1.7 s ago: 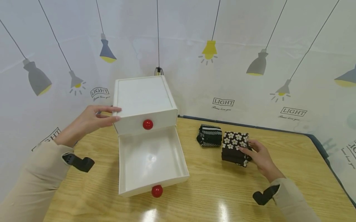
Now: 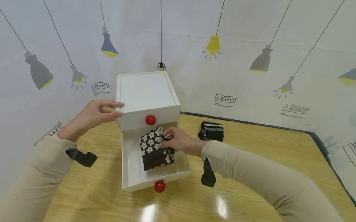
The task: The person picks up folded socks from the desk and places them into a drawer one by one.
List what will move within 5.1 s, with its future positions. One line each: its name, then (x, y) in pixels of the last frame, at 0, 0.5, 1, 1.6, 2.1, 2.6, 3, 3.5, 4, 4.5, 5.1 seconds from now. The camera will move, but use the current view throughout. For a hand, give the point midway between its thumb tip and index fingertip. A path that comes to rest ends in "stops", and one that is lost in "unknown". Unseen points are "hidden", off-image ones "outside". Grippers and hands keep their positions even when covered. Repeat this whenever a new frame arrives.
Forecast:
white drawer with red knob: (159, 181) (159, 181) (159, 181) (159, 181) (159, 181) (159, 181) (159, 182) (158, 181) (155, 163) (154, 148) (152, 135)
right hand: (163, 140) (161, 144) (160, 139) (164, 132) (171, 152) (165, 184) (163, 186) (161, 183) (158, 164) (157, 149) (155, 136)

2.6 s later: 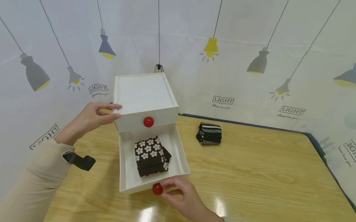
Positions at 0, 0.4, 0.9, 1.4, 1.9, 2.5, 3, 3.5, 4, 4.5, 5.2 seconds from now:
white drawer with red knob: (156, 184) (157, 184) (156, 183) (153, 165) (152, 150) (150, 137) stops
white drawer with red knob: hidden hidden hidden hidden hidden (150, 147) (150, 147) (150, 147) (150, 146) (150, 147) (154, 163)
right hand: (163, 186) (161, 188) (159, 185) (156, 166) (155, 151) (153, 137) (154, 136) (156, 146) (153, 146) (153, 146) (157, 163)

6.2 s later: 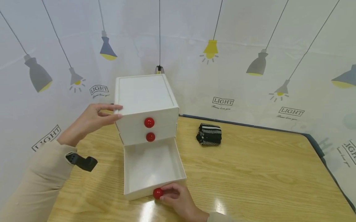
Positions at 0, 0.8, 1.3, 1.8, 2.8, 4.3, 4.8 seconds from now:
folded black socks with white stripes: (209, 135) (209, 135) (209, 135) (209, 135) (209, 135) (209, 141) (199, 146)
right hand: (162, 190) (176, 185) (210, 135) (215, 130) (216, 133) (215, 137) (207, 139)

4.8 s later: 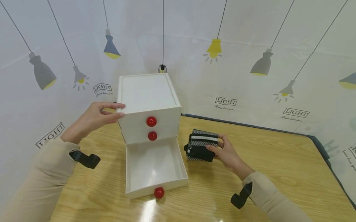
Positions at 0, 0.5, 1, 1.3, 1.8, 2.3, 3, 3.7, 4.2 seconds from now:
folded black socks with white stripes: (201, 146) (177, 155) (160, 164) (156, 161) (152, 163) stops
right hand: (210, 139) (184, 144) (167, 151) (163, 149) (160, 150) (163, 152) (166, 147) (168, 171) (164, 193)

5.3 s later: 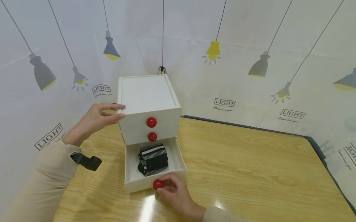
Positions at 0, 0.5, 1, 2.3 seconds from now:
white drawer with red knob: (157, 181) (155, 164) (154, 153) (153, 147)
right hand: (160, 181) (158, 163) (157, 153) (169, 149)

